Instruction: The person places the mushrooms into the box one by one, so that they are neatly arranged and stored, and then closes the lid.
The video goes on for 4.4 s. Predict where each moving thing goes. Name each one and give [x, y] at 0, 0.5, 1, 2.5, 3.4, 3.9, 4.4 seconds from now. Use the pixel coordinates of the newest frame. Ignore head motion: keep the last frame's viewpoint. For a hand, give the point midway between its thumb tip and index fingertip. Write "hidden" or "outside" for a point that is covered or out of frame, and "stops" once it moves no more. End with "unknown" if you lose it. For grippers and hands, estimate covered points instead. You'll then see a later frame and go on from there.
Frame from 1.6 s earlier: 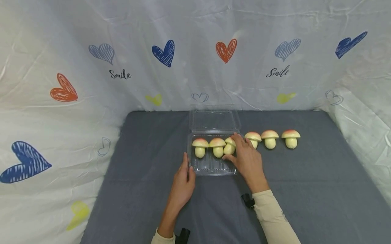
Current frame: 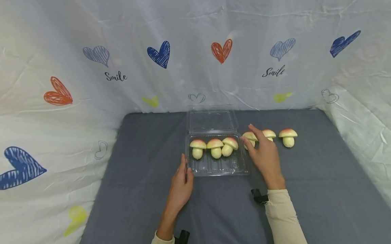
right hand: [245, 133] [265, 128] [285, 130] [289, 136] [290, 137] stops

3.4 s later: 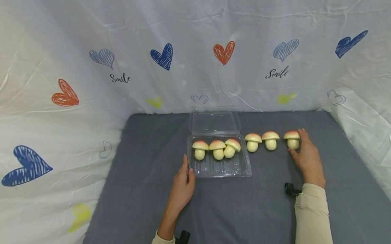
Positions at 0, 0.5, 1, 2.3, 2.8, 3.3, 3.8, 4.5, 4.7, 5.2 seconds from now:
cream mushroom with pink cap: [293, 139] [297, 140] [294, 138] [257, 138] [232, 147] [214, 154] [205, 157] [202, 159] [202, 159] [200, 161]
right hand: [294, 139] [299, 141] [296, 139] [260, 142] [234, 149] [214, 157] [206, 160] [203, 160] stops

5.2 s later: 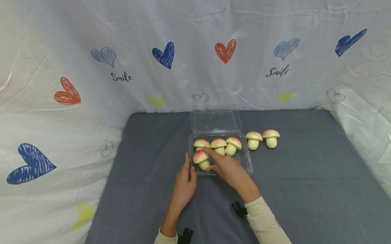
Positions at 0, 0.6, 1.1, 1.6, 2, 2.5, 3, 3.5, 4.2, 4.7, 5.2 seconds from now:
right hand: [204, 160] [204, 162] [205, 162] [206, 162] [210, 161] [218, 155] [228, 147] [255, 135] [269, 132] [272, 133] [274, 135]

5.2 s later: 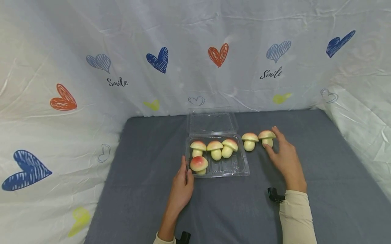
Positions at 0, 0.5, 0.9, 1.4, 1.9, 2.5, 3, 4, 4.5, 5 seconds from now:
cream mushroom with pink cap: [267, 138] [267, 138] [267, 138] [266, 138] [267, 138] [269, 138] [269, 134] [258, 134] [248, 139] [235, 145]
right hand: [269, 136] [268, 138] [268, 139] [265, 138] [267, 138] [271, 138] [270, 134] [259, 135] [249, 139] [235, 147]

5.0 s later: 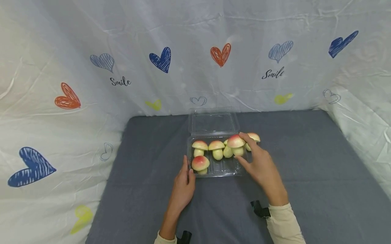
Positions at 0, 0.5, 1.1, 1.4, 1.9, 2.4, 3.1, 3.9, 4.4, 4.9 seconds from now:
cream mushroom with pink cap: [237, 144] [226, 153] [220, 158] [220, 158] [218, 161] [218, 162] stops
right hand: [237, 147] [226, 155] [220, 160] [219, 161] [220, 160] [220, 162] [220, 164] [220, 164] [225, 161] [233, 153]

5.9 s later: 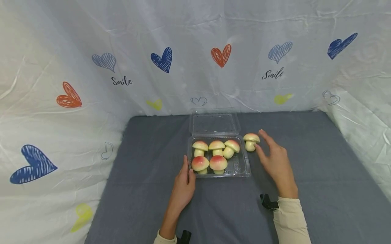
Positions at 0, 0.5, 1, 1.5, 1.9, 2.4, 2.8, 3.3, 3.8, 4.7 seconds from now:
cream mushroom with pink cap: [251, 142] [251, 142] [251, 142] [250, 141] [251, 141] [255, 139] [257, 137] [253, 136] [246, 141] [237, 154]
right hand: [256, 139] [255, 139] [251, 141] [250, 141] [251, 141] [254, 139] [257, 138] [253, 137] [245, 143] [236, 156]

